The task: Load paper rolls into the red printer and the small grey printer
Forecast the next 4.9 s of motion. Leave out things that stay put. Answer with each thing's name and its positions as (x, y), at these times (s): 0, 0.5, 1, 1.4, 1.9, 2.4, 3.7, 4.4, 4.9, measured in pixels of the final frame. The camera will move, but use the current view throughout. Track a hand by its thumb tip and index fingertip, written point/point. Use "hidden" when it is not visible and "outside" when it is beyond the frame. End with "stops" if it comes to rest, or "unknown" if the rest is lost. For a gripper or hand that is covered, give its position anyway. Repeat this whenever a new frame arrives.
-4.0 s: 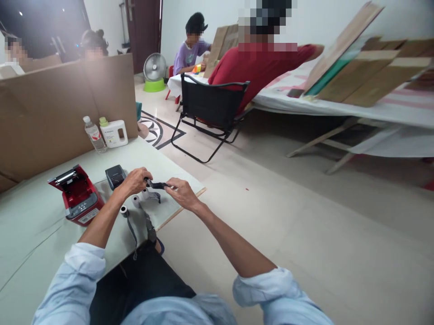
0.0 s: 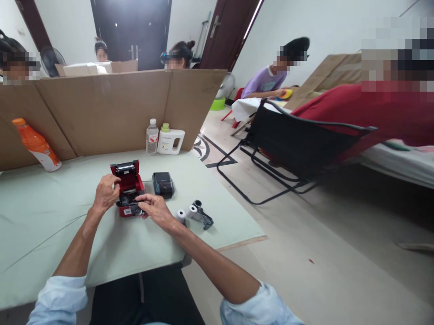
red printer with black lid: (128, 189) (129, 192) (130, 192) (130, 192) (130, 193) (130, 193) (130, 193) (107, 199) (108, 199)
left hand: (117, 184)/(121, 181) (118, 182)/(117, 171) (124, 209)/(121, 189) (124, 209)/(120, 189) (123, 210)/(120, 188) (122, 210)/(120, 189) (128, 210)/(119, 188) (105, 217)/(92, 195) (109, 218)/(91, 196)
right hand: (135, 204)/(134, 201) (138, 211)/(138, 206) (142, 212)/(141, 204) (141, 208)/(139, 185) (141, 197)/(135, 189) (148, 201)/(136, 198) (143, 202)/(141, 186) (118, 210)/(118, 190) (119, 217)/(116, 201)

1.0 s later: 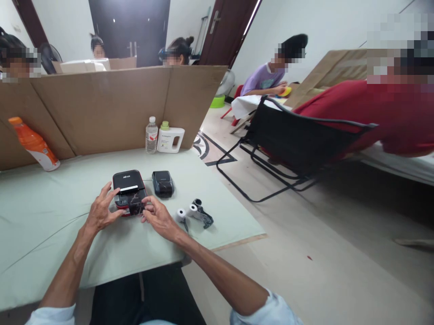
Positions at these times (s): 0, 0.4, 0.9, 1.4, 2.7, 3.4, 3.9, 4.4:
red printer with black lid: (130, 191) (129, 192) (129, 192) (129, 192) (129, 192) (106, 199) stops
left hand: (124, 209)/(120, 188) (123, 209)/(120, 188) (123, 210)/(120, 188) (121, 210)/(120, 188) (128, 209)/(118, 188) (105, 216)/(91, 195) (109, 218)/(90, 196) (108, 218)/(91, 197)
right hand: (142, 212)/(141, 204) (141, 208)/(139, 185) (141, 196)/(135, 189) (148, 201)/(136, 197) (143, 202)/(141, 185) (118, 210)/(117, 189) (119, 217)/(116, 200) (119, 219)/(117, 200)

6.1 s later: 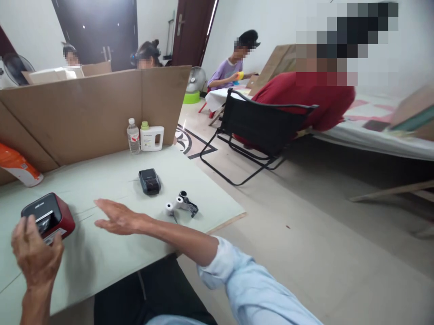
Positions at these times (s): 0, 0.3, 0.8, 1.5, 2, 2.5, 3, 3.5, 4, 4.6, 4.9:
small grey printer: (149, 181) (148, 181) (144, 182) (117, 198) (118, 198) (118, 196) (119, 197) stops
left hand: (63, 228)/(34, 211) (127, 201)/(120, 185) (145, 193)/(141, 184) (116, 213)/(111, 199) (114, 213)/(113, 204) (116, 209)/(116, 205) (112, 207)/(113, 205) (118, 202)/(115, 188) (120, 201)/(116, 187) (112, 202)/(119, 195) (112, 204)/(120, 198)
right hand: (94, 224)/(92, 204) (144, 177)/(146, 170) (145, 180)/(146, 180) (131, 192)/(129, 185) (170, 197)/(164, 197) (187, 214)/(181, 215) (180, 218)/(172, 216) (174, 223)/(174, 212) stops

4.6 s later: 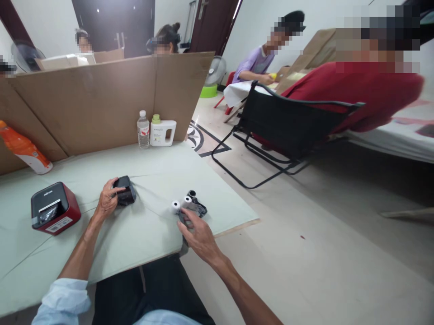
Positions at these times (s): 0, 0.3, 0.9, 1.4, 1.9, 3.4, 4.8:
left hand: (117, 194)/(125, 189) (117, 197)/(126, 191) (117, 201)/(126, 193) (118, 201)/(126, 195) (119, 202)/(127, 195) (115, 199)/(115, 189) (114, 190)/(113, 180)
right hand: (180, 222)/(177, 209) (179, 221)/(177, 209) (179, 222)/(178, 209) (179, 221)/(177, 209) (180, 222)/(178, 209) (136, 202)/(135, 197) (130, 200)/(130, 196)

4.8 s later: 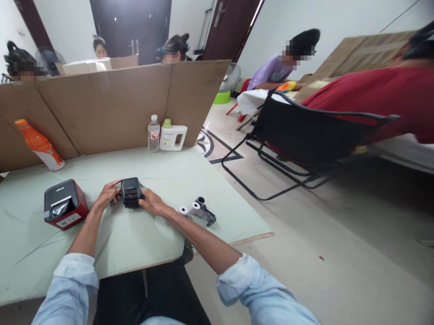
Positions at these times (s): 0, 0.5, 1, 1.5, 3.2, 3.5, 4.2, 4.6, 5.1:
small grey printer: (131, 192) (131, 192) (132, 192) (132, 192) (131, 191) (131, 189) (133, 183) stops
thin black roll with long tail: hidden hidden hidden hidden (131, 189) (131, 189) (127, 180) (129, 174) (157, 184)
left hand: (123, 189)/(122, 180) (123, 189)/(122, 180) (123, 191)/(124, 180) (123, 191)/(124, 181) (124, 178)/(125, 176) (123, 172)/(125, 178) (126, 184)/(128, 181) (134, 182)/(134, 180) (159, 183)/(155, 187)
right hand: (138, 201)/(138, 197) (138, 201)/(138, 197) (139, 201)/(140, 199) (139, 201)/(141, 199) (137, 199)/(135, 184) (139, 192)/(132, 185) (130, 176)/(128, 180) (132, 165)/(137, 172) (174, 165)/(176, 168)

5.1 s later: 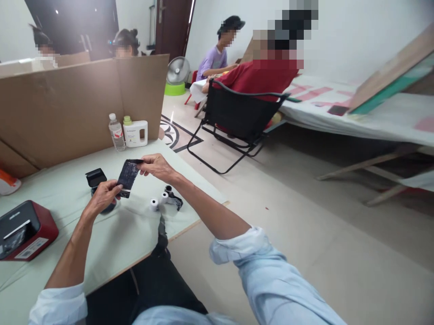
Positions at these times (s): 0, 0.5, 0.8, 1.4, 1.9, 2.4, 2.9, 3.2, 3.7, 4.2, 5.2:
thin black roll with long tail: (124, 188) (131, 201) (136, 210) (137, 218) stops
white paper roll with grey tail: (165, 196) (165, 196) (165, 196) (165, 196) (165, 192) (164, 193) (161, 193) (125, 199) (99, 195) stops
left hand: (125, 187)/(123, 191) (128, 203)/(136, 202) (131, 211)/(141, 211) (152, 203)/(153, 195) (161, 198)/(164, 191) (162, 196)/(166, 191) (158, 197)/(165, 191) (124, 203)/(127, 199) (94, 200)/(97, 195) (95, 198)/(99, 193) (91, 199)/(95, 191)
right hand: (134, 166)/(138, 169) (165, 218)/(158, 221) (158, 243)/(158, 242) (183, 196)/(183, 202) (186, 196)/(182, 197) (185, 199)/(181, 193) (171, 199)/(170, 195) (135, 198)/(133, 201) (105, 197)/(100, 198) (105, 193)/(101, 195) (101, 201)/(104, 202)

